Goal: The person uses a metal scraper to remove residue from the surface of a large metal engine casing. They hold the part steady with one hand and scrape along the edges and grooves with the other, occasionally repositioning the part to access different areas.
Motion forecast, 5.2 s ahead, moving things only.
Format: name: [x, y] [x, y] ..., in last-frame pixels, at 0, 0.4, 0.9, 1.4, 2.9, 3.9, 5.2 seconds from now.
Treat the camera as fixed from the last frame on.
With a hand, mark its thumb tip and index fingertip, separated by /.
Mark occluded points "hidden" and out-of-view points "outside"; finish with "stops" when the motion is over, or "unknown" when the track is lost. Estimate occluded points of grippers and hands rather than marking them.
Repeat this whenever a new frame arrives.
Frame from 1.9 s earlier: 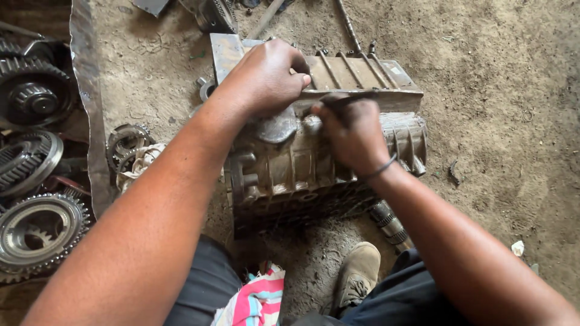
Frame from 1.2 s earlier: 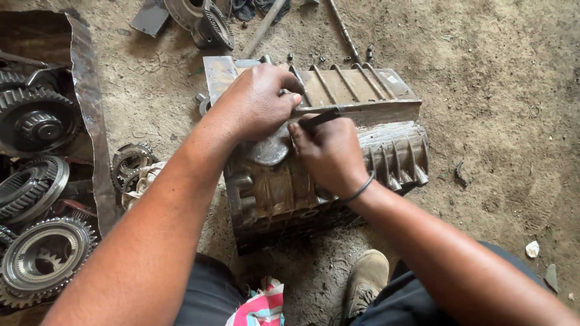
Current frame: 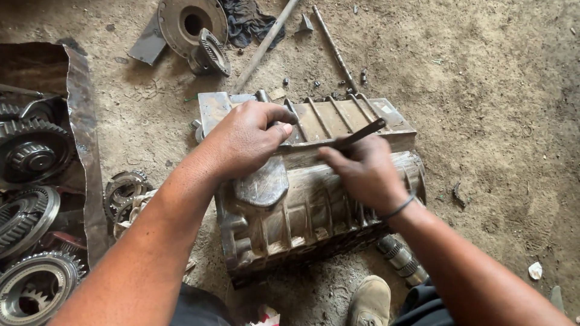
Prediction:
large ribbed metal engine casing: [306, 184] [308, 186] [309, 187] [309, 186] [291, 184] stops
thin dark metal scraper blade: [355, 138] [364, 130] [321, 147] [343, 143] [387, 131] [435, 132] [401, 126]
left hand: [288, 128]/[292, 122] [287, 127]/[295, 124] [285, 128]/[290, 125] [288, 130]/[293, 124] [278, 138]/[271, 131] [278, 143]/[265, 136] [274, 139]/[271, 136]
right hand: [319, 151]/[316, 154] [325, 142]/[328, 156] [294, 158]/[300, 167] [314, 151]/[319, 163] [365, 137]/[361, 150] [403, 134]/[406, 144] [380, 131]/[382, 136]

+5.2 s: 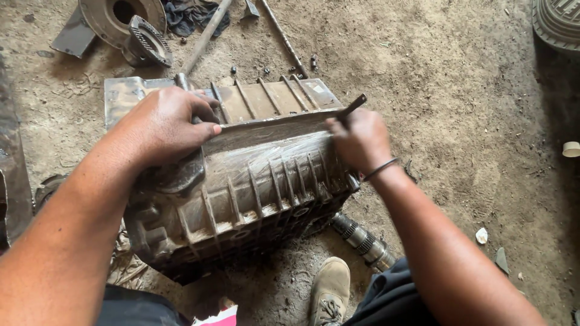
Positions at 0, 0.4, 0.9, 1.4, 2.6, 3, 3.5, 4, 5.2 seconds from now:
thin dark metal scraper blade: [350, 109] [339, 116] [359, 113] [315, 129] [379, 101] [381, 109] [381, 111] [380, 107] [309, 138]
left hand: [215, 130]/[214, 127] [214, 130]/[212, 125] [216, 129]/[217, 125] [220, 131]/[220, 122] [219, 132]/[221, 124] [217, 132]/[218, 119] [216, 133]/[218, 124] [218, 132]/[217, 123] [214, 121]/[218, 108]
right hand: [329, 115]/[334, 120] [320, 120]/[321, 128] [333, 120]/[330, 133] [314, 126]/[305, 131] [350, 116]/[350, 119] [355, 110]/[356, 114] [352, 117]/[355, 117] [351, 119]/[352, 122] [287, 137]/[291, 136]

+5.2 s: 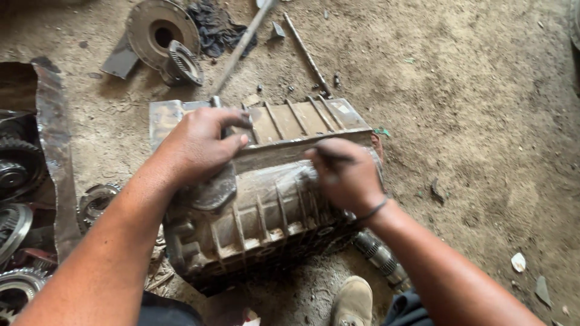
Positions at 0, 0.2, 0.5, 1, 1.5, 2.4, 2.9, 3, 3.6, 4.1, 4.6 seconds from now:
large ribbed metal engine casing: [265, 188] [266, 186] [265, 183] [259, 182] [291, 179] [291, 206] [296, 209] [298, 220] [299, 242] [291, 225] [291, 230]
thin dark metal scraper blade: [332, 157] [388, 133] [420, 116] [390, 123] [407, 130] [402, 146] [408, 163] [398, 182] [449, 208] hidden hidden
left hand: [243, 140]/[247, 127] [185, 99]/[177, 86] [169, 97]/[166, 120] [167, 111]/[165, 132] [205, 112]/[202, 125] [232, 177]/[202, 190] [234, 168]/[196, 169] [232, 164]/[179, 161] [236, 165]/[172, 131] [236, 150]/[174, 118] [238, 150]/[175, 119]
right hand: [311, 155]/[315, 155] [367, 121]/[354, 129] [402, 101]/[391, 94] [373, 119]/[363, 130] [386, 124]/[384, 135] [390, 138]/[394, 152] [390, 162]/[409, 142] [385, 174]/[400, 151] [460, 198]/[429, 179] [508, 202]/[461, 182] [486, 212]/[426, 200]

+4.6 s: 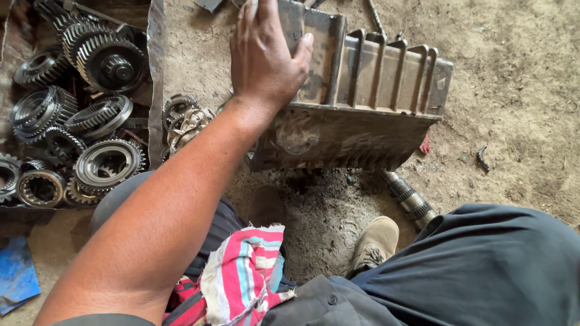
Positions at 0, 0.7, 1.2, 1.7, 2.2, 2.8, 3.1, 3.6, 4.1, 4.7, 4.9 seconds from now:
large ribbed metal engine casing: [337, 100] [346, 102] [329, 99] [317, 97] [308, 100] [316, 96] [322, 95] [328, 95] stops
thin dark metal scraper blade: hidden [355, 95] [348, 65] [334, 78] [349, 29] [357, 24] [366, 17] [345, 46] [355, 30] [363, 43] [361, 36]
left hand: [304, 31]/outside outside/[288, 5] outside/[294, 8] outside outside outside outside/[289, 1] outside outside outside outside
right hand: outside [325, 96]/[320, 85] [327, 64]/[330, 63] [320, 58]/[321, 61] [322, 26]/[327, 39] [327, 12]/[326, 17] [334, 7]/[332, 22] [327, 25]/[329, 51] [333, 15]/[335, 38] [334, 30]/[334, 50] [331, 14]/[331, 41]

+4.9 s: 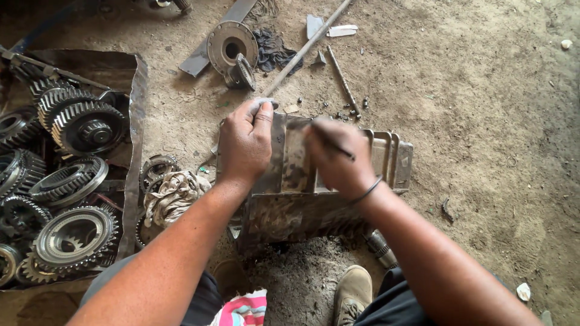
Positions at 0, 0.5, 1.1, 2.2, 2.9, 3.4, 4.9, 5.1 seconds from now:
thin dark metal scraper blade: [333, 143] [327, 157] [323, 165] [336, 202] [321, 200] [320, 186] [310, 163] [329, 149]
right hand: [308, 127]/[309, 145] [308, 146]/[318, 157] [304, 161]/[318, 167] [306, 188]/[312, 188] [310, 182]/[323, 194] [304, 193]/[304, 198] [300, 182]/[306, 187] [302, 182]/[303, 188]

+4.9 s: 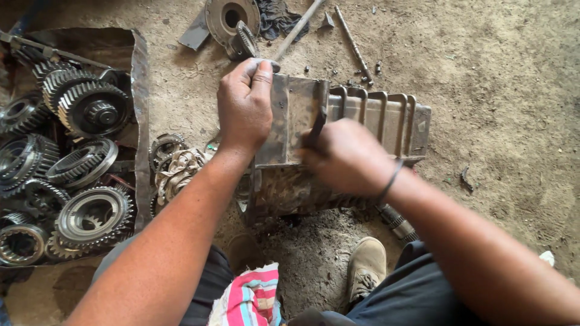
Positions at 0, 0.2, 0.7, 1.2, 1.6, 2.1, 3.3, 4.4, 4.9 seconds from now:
thin dark metal scraper blade: [316, 129] [337, 112] [329, 135] [345, 182] [339, 140] [342, 172] [337, 143] [330, 172] [327, 152]
right hand: [305, 150]/[313, 156] [308, 150]/[309, 157] [316, 147]/[321, 147] [321, 156]/[331, 163] [323, 141]/[334, 146] [324, 148]/[325, 162] [314, 142]/[333, 152] [304, 166]/[316, 162] [298, 153]/[304, 156]

